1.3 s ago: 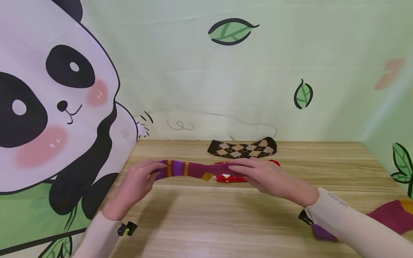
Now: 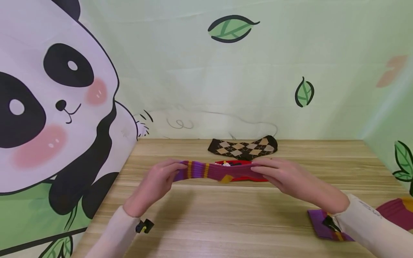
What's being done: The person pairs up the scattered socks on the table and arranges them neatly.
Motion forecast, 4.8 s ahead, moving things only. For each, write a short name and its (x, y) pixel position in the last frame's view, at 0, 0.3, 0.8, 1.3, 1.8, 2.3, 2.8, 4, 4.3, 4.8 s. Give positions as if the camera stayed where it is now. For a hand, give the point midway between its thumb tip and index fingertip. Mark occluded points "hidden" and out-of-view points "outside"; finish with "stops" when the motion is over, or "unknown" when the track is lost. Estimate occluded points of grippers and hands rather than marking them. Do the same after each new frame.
magenta sock with purple and yellow stripes: (221, 171) (225, 174) (230, 177) (236, 180) (241, 187) (244, 197) (248, 208) (252, 220) stops
left hand: (183, 167) (185, 168) (190, 169) (194, 171) (197, 177) (200, 185) (202, 194) (207, 204) stops
right hand: (252, 171) (253, 172) (262, 175) (270, 176) (276, 181) (277, 186) (277, 195) (277, 209) stops

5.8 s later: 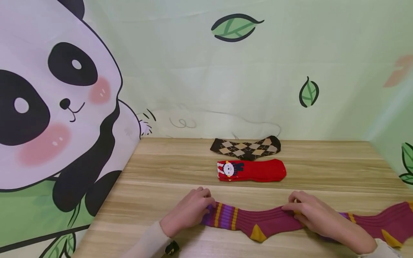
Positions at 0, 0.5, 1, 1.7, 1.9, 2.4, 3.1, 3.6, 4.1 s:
magenta sock with purple and yellow stripes: (254, 221) (254, 222) (255, 222) (257, 223) (265, 229) stops
magenta sock with purple and yellow stripes: (379, 224) (379, 224) (379, 224) (379, 224) (379, 224) (379, 224) (379, 224) (379, 224) (397, 240)
left hand: (210, 202) (210, 203) (210, 202) (216, 201) (224, 200) (256, 197) (302, 198) (316, 204) (323, 214)
right hand: (279, 206) (279, 206) (279, 206) (282, 200) (290, 195) (316, 186) (336, 186) (353, 189) (363, 194)

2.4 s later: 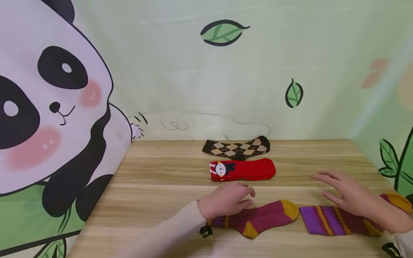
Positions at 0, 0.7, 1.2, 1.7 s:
left hand: (247, 195) (291, 193) (303, 199) (310, 209)
right hand: (304, 182) (322, 181) (337, 184) (347, 188)

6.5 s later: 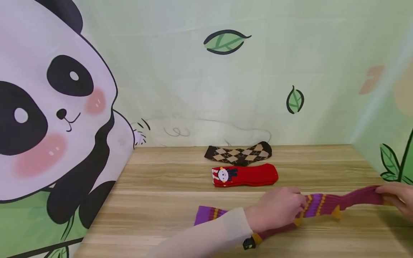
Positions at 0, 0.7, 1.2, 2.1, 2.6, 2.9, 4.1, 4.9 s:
magenta sock with purple and yellow stripes: (338, 203) (318, 200) (303, 198) (277, 202) (265, 203) (262, 205) (252, 219) (251, 220)
left hand: (292, 204) (266, 192) (246, 187) (222, 188) (210, 190) (207, 192) (198, 202) (199, 203)
right hand: (362, 186) (350, 183) (336, 184) (310, 189) (301, 191) (299, 193) (289, 205) (285, 207)

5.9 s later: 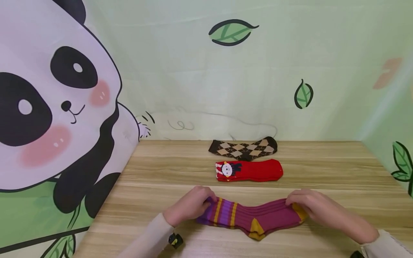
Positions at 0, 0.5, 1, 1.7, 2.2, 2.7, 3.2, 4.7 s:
magenta sock with purple and yellow stripes: (254, 235) (254, 235) (254, 235) (254, 235) (257, 235) (257, 234) (256, 228) (255, 204)
magenta sock with purple and yellow stripes: (254, 216) (254, 216) (254, 216) (253, 216) (254, 216) (253, 216) (252, 211) (250, 191)
left hand: (210, 195) (211, 196) (211, 197) (221, 204) (220, 211) (220, 212) (220, 207) (220, 189)
right hand: (282, 198) (280, 199) (280, 200) (269, 205) (269, 215) (270, 216) (268, 210) (264, 191)

